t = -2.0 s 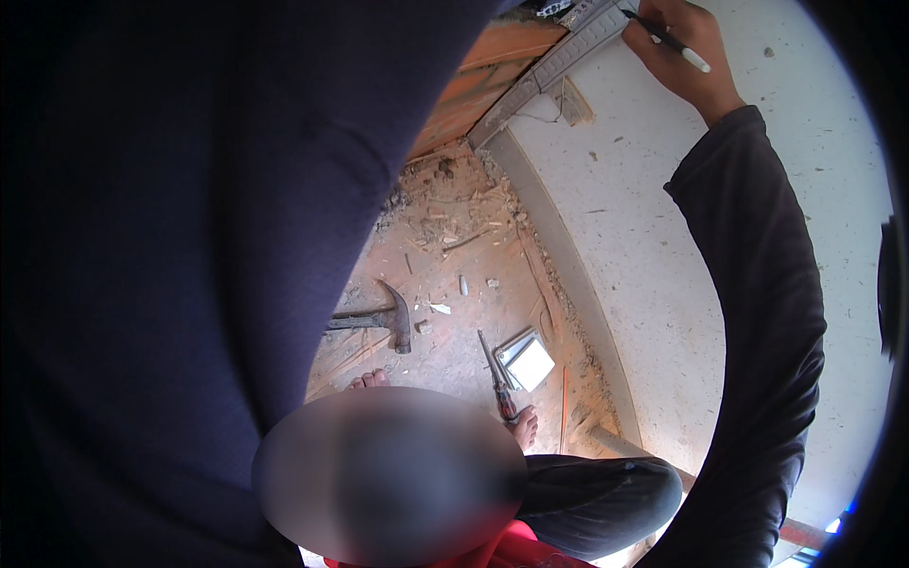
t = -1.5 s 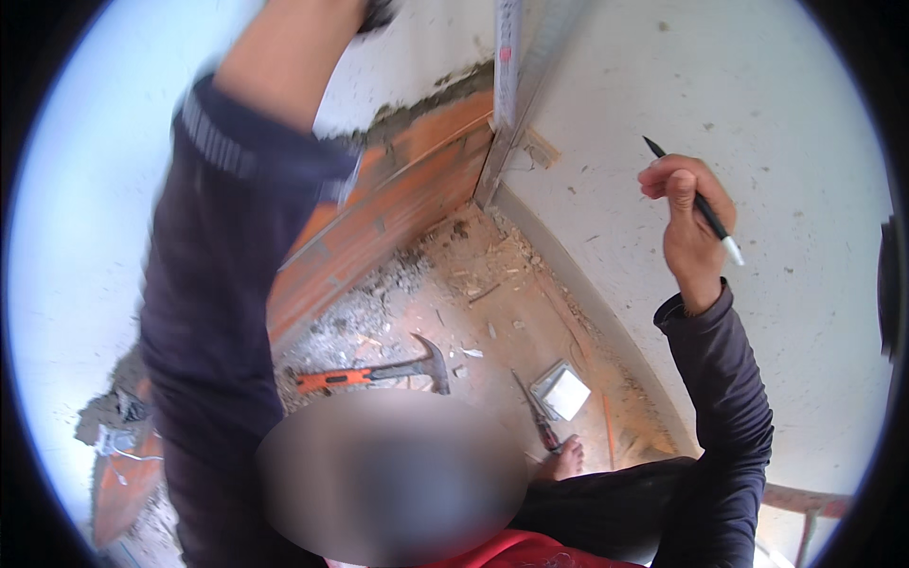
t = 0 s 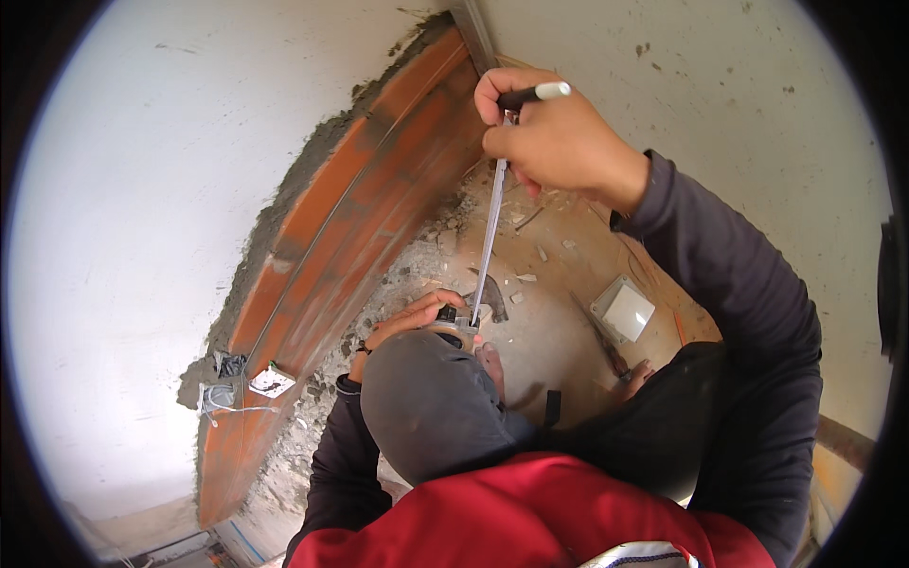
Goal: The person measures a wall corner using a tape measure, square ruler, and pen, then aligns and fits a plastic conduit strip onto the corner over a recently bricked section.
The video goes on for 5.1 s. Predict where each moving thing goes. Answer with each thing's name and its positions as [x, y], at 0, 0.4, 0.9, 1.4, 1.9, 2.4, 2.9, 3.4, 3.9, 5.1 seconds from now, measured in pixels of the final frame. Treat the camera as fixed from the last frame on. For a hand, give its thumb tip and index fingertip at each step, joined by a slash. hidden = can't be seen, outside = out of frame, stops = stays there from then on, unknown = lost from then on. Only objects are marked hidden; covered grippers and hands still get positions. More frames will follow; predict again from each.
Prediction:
black pen with white end: [527, 97] [534, 109] [534, 118] [540, 113] [554, 123] [540, 116] [532, 70] [567, 212] [582, 227] [571, 271]
tape measure: [454, 328] [460, 338] [464, 335] [461, 331] [464, 335] [463, 337] [455, 326] [461, 329] [467, 330] [523, 281]
left hand: [434, 308]/[456, 306] [440, 321]/[457, 320] [454, 317]/[469, 318] [451, 312]/[469, 321] [449, 312]/[473, 318] [451, 314]/[464, 319] [470, 283]/[491, 295] [445, 277]/[467, 297] [447, 283]/[473, 295] [528, 234]/[538, 261]
right hand: [492, 143]/[506, 133] [509, 150]/[517, 137] [511, 155]/[519, 143] [518, 155]/[529, 141] [536, 164]/[549, 148] [522, 159]/[539, 142] [476, 128]/[502, 103] [560, 229]/[588, 241] [566, 218]/[576, 238] [582, 267]/[572, 268]

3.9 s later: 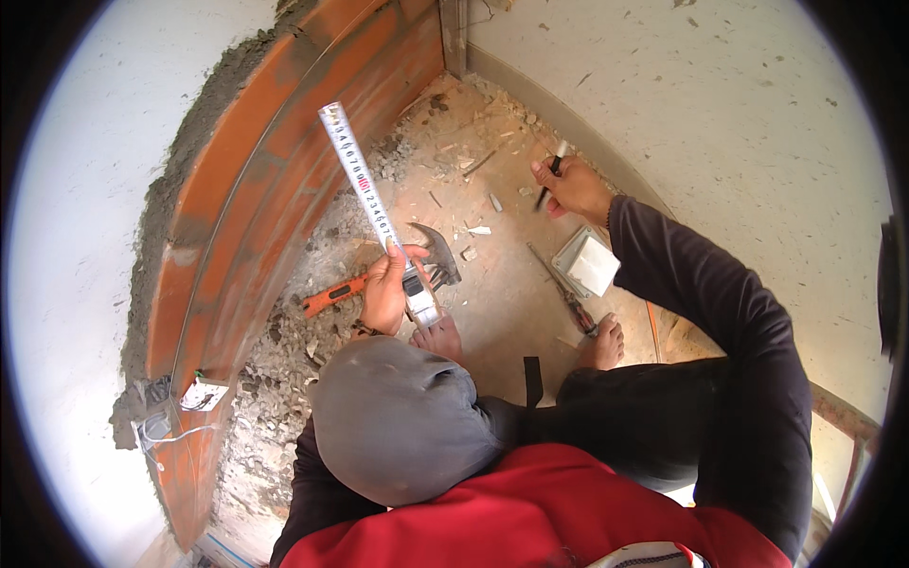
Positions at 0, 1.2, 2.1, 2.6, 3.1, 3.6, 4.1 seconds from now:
black pen with white end: [550, 176] [529, 222] [481, 182] [506, 178] [502, 187] [514, 238] [543, 220]
tape measure: [420, 300] [476, 232] [456, 237] [430, 249] [434, 258] [405, 252] [356, 243]
left hand: [392, 246]/[423, 257] [478, 181]/[489, 212] [447, 184]/[460, 214] [418, 198]/[441, 217] [419, 203]/[450, 223] [391, 201]/[429, 201] [324, 232]/[366, 178]
right hand: [531, 165]/[538, 186] [540, 218]/[527, 219] [473, 190]/[484, 187] [500, 182]/[505, 182] [495, 193]/[498, 189] [503, 199]/[528, 224] [355, 227]/[362, 200]

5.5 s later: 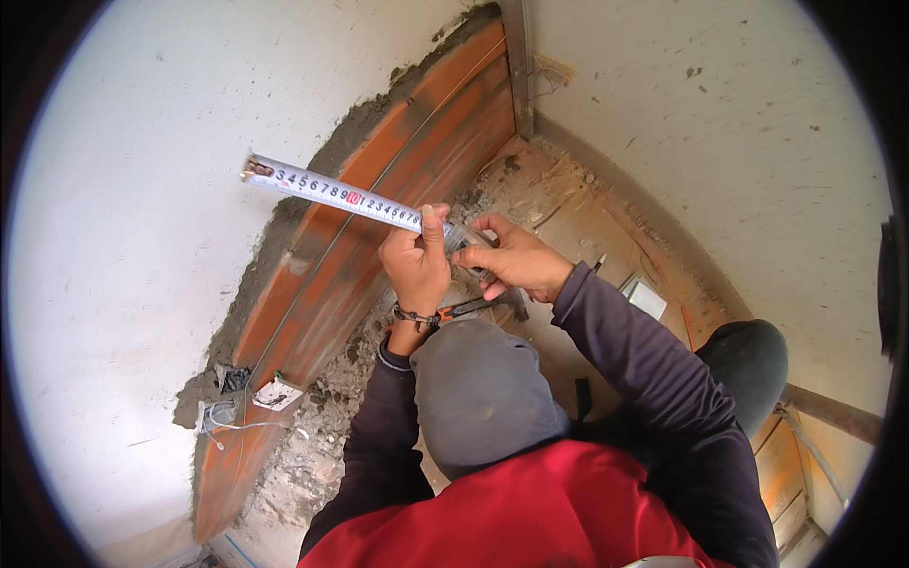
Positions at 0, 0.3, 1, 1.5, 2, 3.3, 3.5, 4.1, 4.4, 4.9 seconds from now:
tape measure: [470, 254] [492, 267] [544, 266] stops
white string line: [332, 244] [332, 244] [332, 244] [332, 244] [332, 244] [341, 208] [351, 210] [290, 276] [277, 313] [280, 318]
thin bent metal wire: [547, 88] [547, 88] [547, 88] [545, 85] [536, 85] [609, 13] [623, 0] outside outside outside
left hand: [434, 210]/[438, 208] [457, 227]/[458, 239] [461, 321]/[480, 325] [377, 361]/[399, 353] [368, 350]/[387, 342] [477, 14]/[505, 16] outside [309, 146]/[327, 128] [257, 326]/[255, 324] [263, 430]/[269, 431]
right hand: [458, 258]/[470, 235] [474, 270]/[491, 254] [529, 282]/[552, 250] [535, 96]/[550, 96] [523, 91]/[528, 94] [623, 1]/[618, 6] [630, 1]/[625, 7] [619, 2]/[612, 6] outside/[599, 2] outside

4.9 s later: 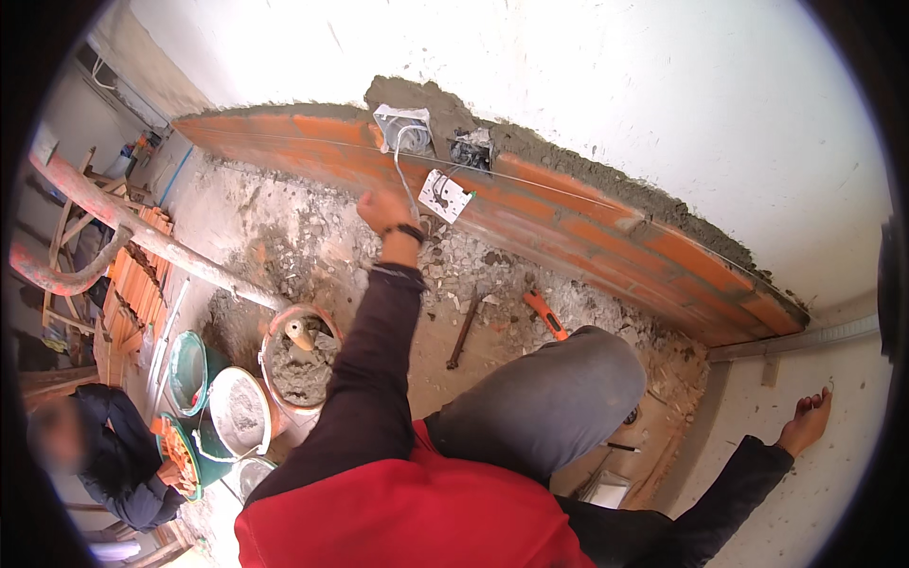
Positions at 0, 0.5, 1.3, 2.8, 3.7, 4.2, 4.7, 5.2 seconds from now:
white string line: [511, 177] [489, 178] [493, 179] [500, 253] [587, 165] [664, 200] [675, 211] [683, 224]
thin bent metal wire: [828, 385] [826, 390] [826, 392] [824, 387] [807, 403] [813, 394] [816, 398] [809, 421]
left hand: [378, 182]/[373, 187] [374, 163]/[383, 163] [383, 154]/[392, 160] [379, 216]/[378, 214] [521, 120]/[533, 118] [721, 247]/[715, 240] [812, 312]/[806, 315] [816, 319]/[814, 323]
right hand: [828, 393]/[824, 386] [825, 395]/[821, 388] [824, 397]/[821, 391] [822, 392]/[819, 386] [806, 411]/[803, 401] [813, 405]/[811, 395] [816, 410]/[812, 400] [807, 428]/[803, 420]

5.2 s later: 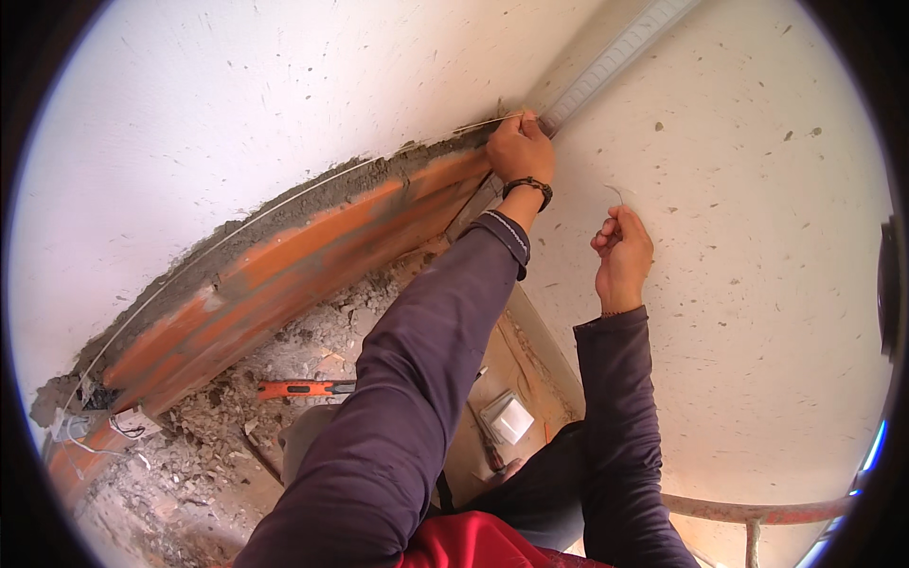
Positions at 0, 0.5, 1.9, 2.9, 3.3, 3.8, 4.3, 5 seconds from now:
white string line: [284, 202] [289, 208] [289, 211] [257, 233] stops
thin bent metal wire: [616, 199] [599, 210] [597, 217] [561, 187] [544, 175] [535, 139] [525, 102] [553, 60]
left hand: [528, 115]/[530, 118] [525, 112]/[524, 123] [532, 114]/[528, 124] [578, 171]/[557, 151] [562, 180]/[555, 168] [558, 150]/[557, 148] [551, 136]/[551, 149] [547, 83]/[553, 96]
right hand: [622, 212]/[609, 210] [604, 224]/[591, 229] [603, 229]/[591, 242] [564, 199]/[547, 212] [551, 180]/[528, 187] [537, 134]/[516, 93] [516, 66]/[514, 68] [577, 47]/[586, 43]

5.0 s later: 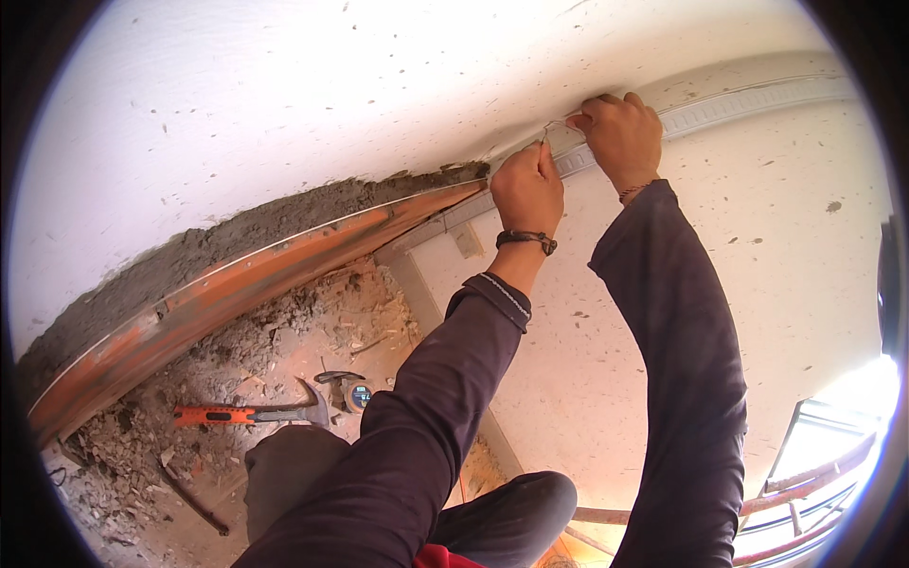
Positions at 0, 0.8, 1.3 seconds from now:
white string line: [263, 248] [267, 236] [273, 226]
left hand: [545, 145]/[543, 157] [560, 157]/[556, 156] [550, 160]/[545, 160]
right hand: [580, 118]/[589, 117] [619, 163]/[619, 162] [624, 167]/[622, 166]

